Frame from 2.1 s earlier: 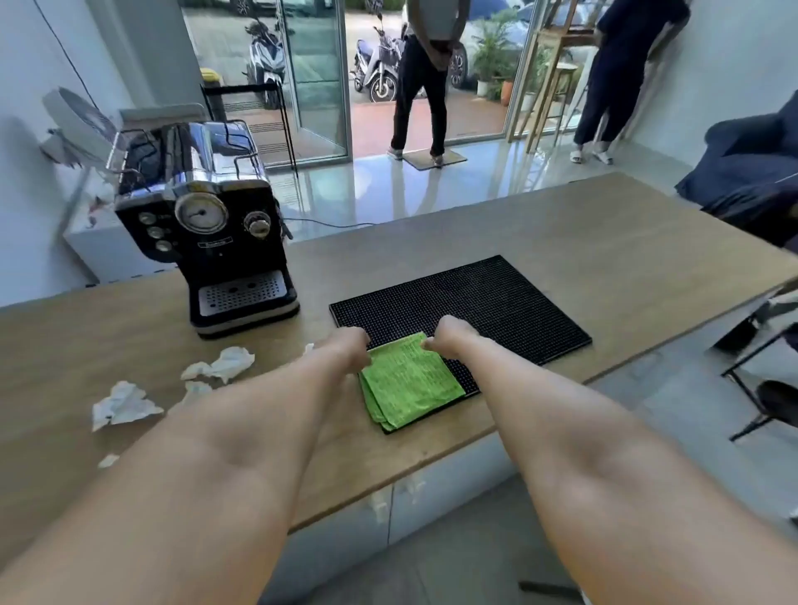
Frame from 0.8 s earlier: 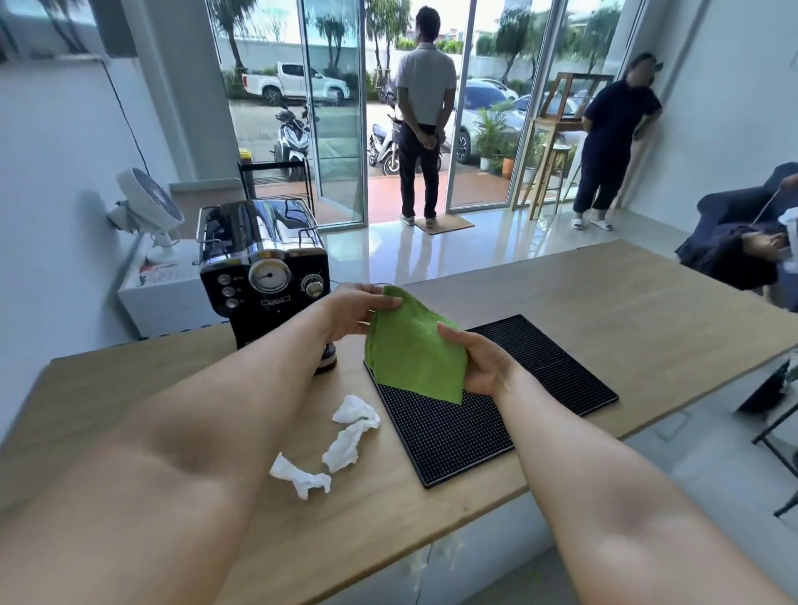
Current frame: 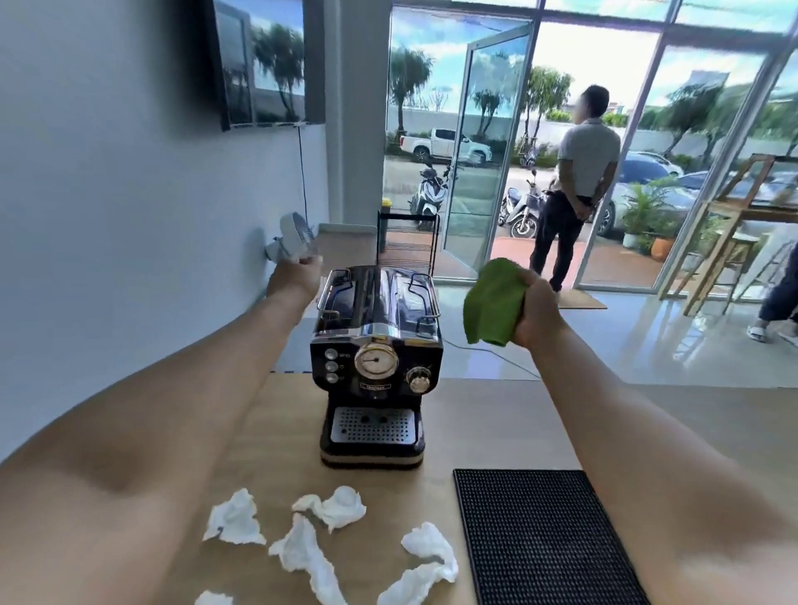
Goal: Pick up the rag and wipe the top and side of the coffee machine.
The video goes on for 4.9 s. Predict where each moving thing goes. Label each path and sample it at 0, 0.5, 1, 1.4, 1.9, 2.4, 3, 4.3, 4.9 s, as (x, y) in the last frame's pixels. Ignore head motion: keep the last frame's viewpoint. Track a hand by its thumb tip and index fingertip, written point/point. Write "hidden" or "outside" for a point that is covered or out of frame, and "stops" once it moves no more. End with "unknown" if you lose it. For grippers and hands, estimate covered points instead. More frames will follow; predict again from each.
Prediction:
green rag: (495, 302) (391, 253) (390, 267) (377, 275) (357, 293) (370, 301) (380, 286) (357, 269) (358, 265)
left hand: (320, 256)/(318, 260) (333, 274)/(339, 287) (328, 275)/(339, 289) (329, 275)/(337, 293) (325, 277)/(328, 294) stops
right hand: (515, 274)/(491, 275) (388, 254)/(387, 260) (354, 267)/(356, 273) (346, 283)/(349, 297) (355, 292)/(363, 308) (372, 286)/(377, 305) (364, 264)/(365, 259) (344, 264)/(343, 273) (360, 261)/(365, 268)

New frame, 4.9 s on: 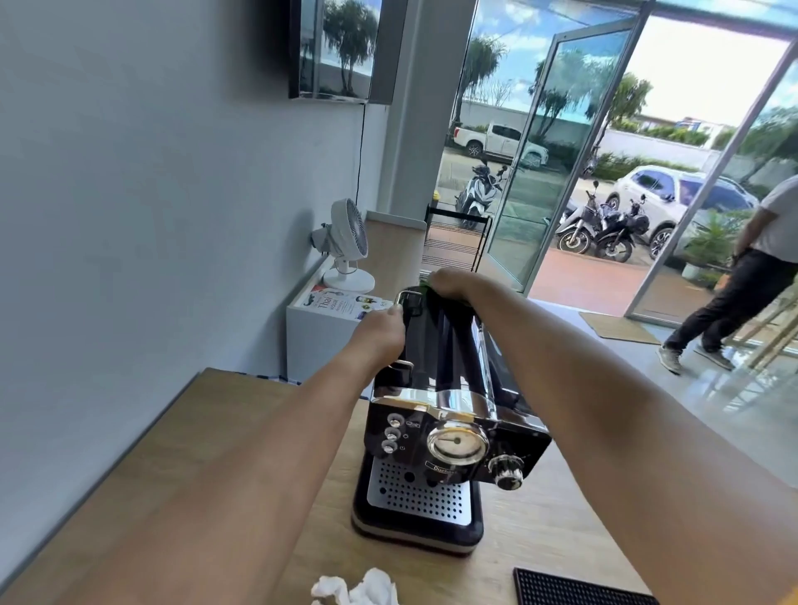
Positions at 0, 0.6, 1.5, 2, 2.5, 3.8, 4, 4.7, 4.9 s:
green rag: (429, 284) (475, 297) (479, 316) (455, 309) (431, 314) (447, 409) (437, 412) (518, 421) (559, 422)
left hand: (393, 306)/(395, 322) (393, 303)/(391, 318) (396, 307)/(386, 319) (394, 307)/(395, 323) (395, 303)/(392, 315) (401, 307)/(394, 324) (401, 313)/(403, 326) (394, 326)/(394, 284) (398, 319)/(398, 280)
right hand: (434, 281)/(436, 289) (466, 285)/(468, 296) (484, 337)/(485, 327) (449, 322)/(450, 302) (441, 319)/(430, 303) (484, 430)/(452, 398) (461, 426)/(424, 391) (554, 446)/(530, 406) (590, 440)/(563, 401)

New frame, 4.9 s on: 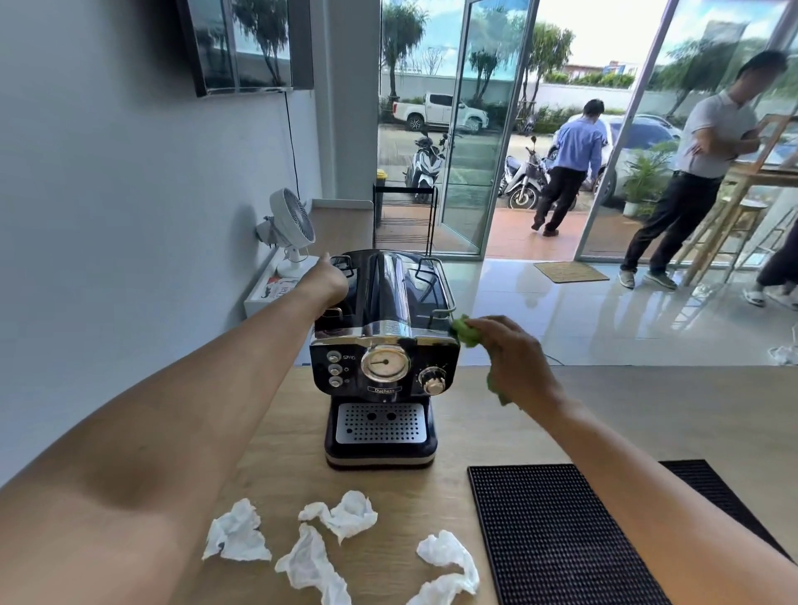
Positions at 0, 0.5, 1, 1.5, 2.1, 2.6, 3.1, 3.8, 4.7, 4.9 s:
green rag: (470, 336) (367, 258) (352, 265) (348, 263) (432, 268) (362, 256) (359, 262) (357, 269) (437, 257) (444, 271)
left hand: (329, 279)/(325, 247) (330, 291)/(336, 281) (330, 288)/(335, 287) (330, 287)/(335, 287) (330, 288)/(336, 286) (330, 291)/(336, 286) (335, 281)/(334, 286) (329, 264)/(320, 279) stops
right hand: (495, 344)/(470, 318) (379, 257)/(375, 266) (322, 263)/(332, 269) (320, 258)/(330, 265) (410, 251)/(410, 261) (361, 246)/(359, 247) (361, 261)/(358, 251) (362, 269)/(359, 255) (442, 256)/(432, 248) (449, 273)/(430, 264)

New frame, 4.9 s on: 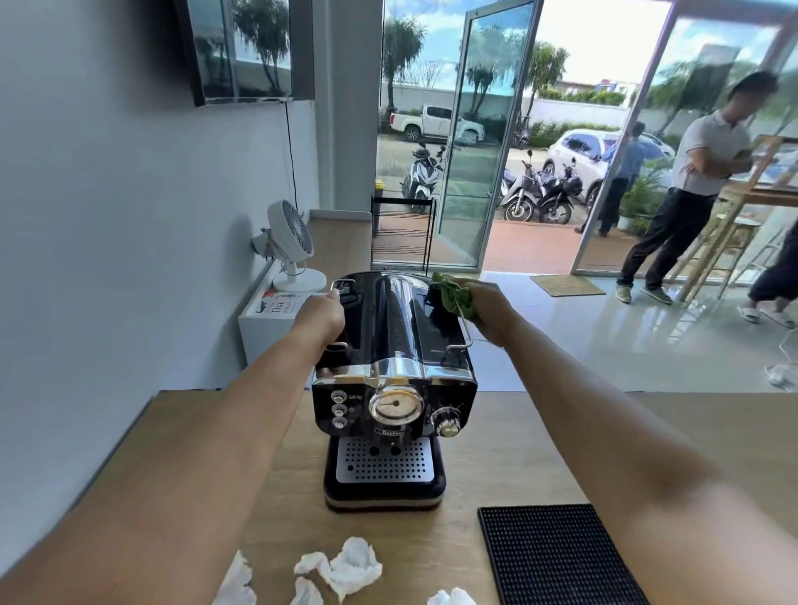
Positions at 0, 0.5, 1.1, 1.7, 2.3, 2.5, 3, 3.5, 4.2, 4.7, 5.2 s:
green rag: (455, 297) (502, 328) (485, 396) (479, 373) (444, 423) (455, 313) (397, 317) (400, 382) (396, 377) (425, 381) (440, 303)
left hand: (334, 292)/(324, 305) (334, 291)/(319, 301) (337, 288)/(324, 302) (333, 289)/(319, 303) (336, 286)/(330, 305) (337, 287)/(327, 304) (334, 286)/(327, 303) (333, 304)/(345, 318) (334, 311)/(334, 297) (334, 311)/(340, 296) (334, 307)/(339, 289)
right hand: (460, 299)/(441, 288) (504, 310)/(488, 301) (484, 367)/(463, 338) (467, 345)/(448, 318) (442, 380)/(422, 361) (461, 263)/(449, 278) (372, 292)/(391, 277) (401, 386)/(375, 358) (448, 397)/(397, 382) (477, 387)/(425, 379) (451, 290)/(430, 264)

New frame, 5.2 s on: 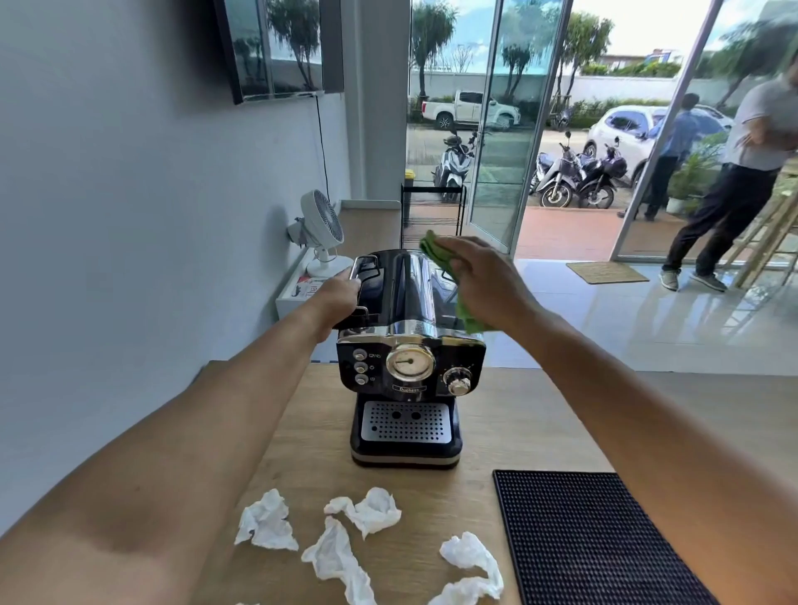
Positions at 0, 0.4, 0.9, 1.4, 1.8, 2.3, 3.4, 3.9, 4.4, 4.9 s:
green rag: (450, 271) (383, 289) (386, 279) (387, 281) (418, 275) (396, 254) (376, 261) (457, 259) (372, 248) (381, 283)
left hand: (356, 279)/(361, 264) (355, 277)/(359, 275) (351, 275)/(366, 287) (346, 273)/(363, 283) (350, 299)/(376, 309) (353, 292)/(372, 297) (354, 290)/(365, 291) (353, 291)/(369, 293) (354, 291)/(374, 292) (360, 298)/(373, 316)
right hand: (460, 258)/(441, 235) (383, 291)/(372, 279) (389, 273)/(382, 260) (384, 274)/(376, 265) (412, 271)/(406, 253) (399, 265)/(401, 247) (345, 254)/(352, 282) (432, 244)/(443, 252) (372, 243)/(368, 251) (383, 301)/(369, 286)

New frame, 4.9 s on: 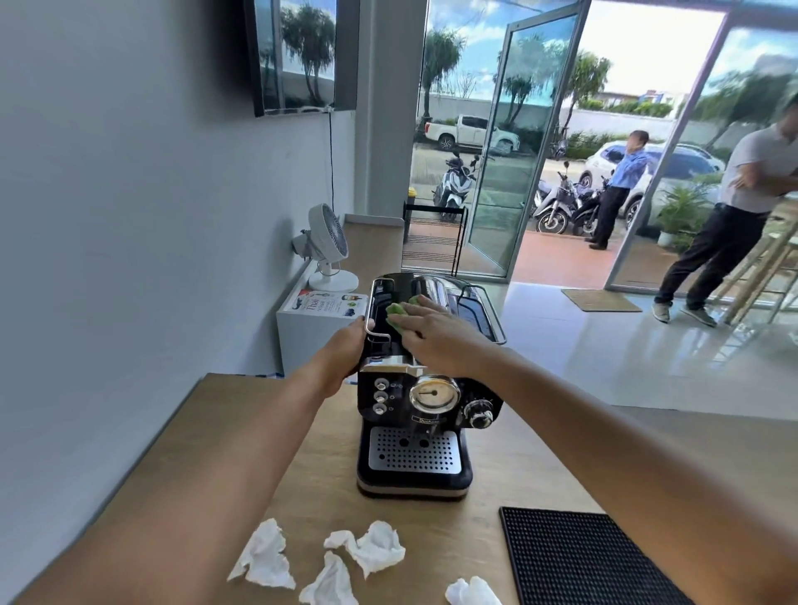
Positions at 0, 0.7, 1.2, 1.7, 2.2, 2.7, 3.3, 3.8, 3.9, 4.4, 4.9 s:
green rag: (400, 309) (487, 276) (475, 296) (497, 353) (489, 361) (477, 296) (407, 327) (460, 382) (494, 368) (518, 318) (509, 317)
left hand: (378, 322)/(389, 342) (373, 312)/(370, 286) (372, 303)/(369, 289) (374, 304)/(365, 297) (375, 307)/(370, 304) (380, 295)/(373, 300) (378, 290)/(372, 296) (381, 292)/(375, 298) (380, 296)/(376, 300) (380, 294)/(371, 305) (364, 293)/(377, 296)
right hand: (403, 328)/(386, 311) (447, 262)/(451, 258) (494, 291)/(472, 291) (513, 340)/(482, 328) (487, 375)/(490, 355) (488, 261)/(472, 270) (404, 331)/(394, 316) (459, 365)/(441, 355) (485, 337)/(470, 331) (494, 292)/(505, 299) (478, 300)/(487, 303)

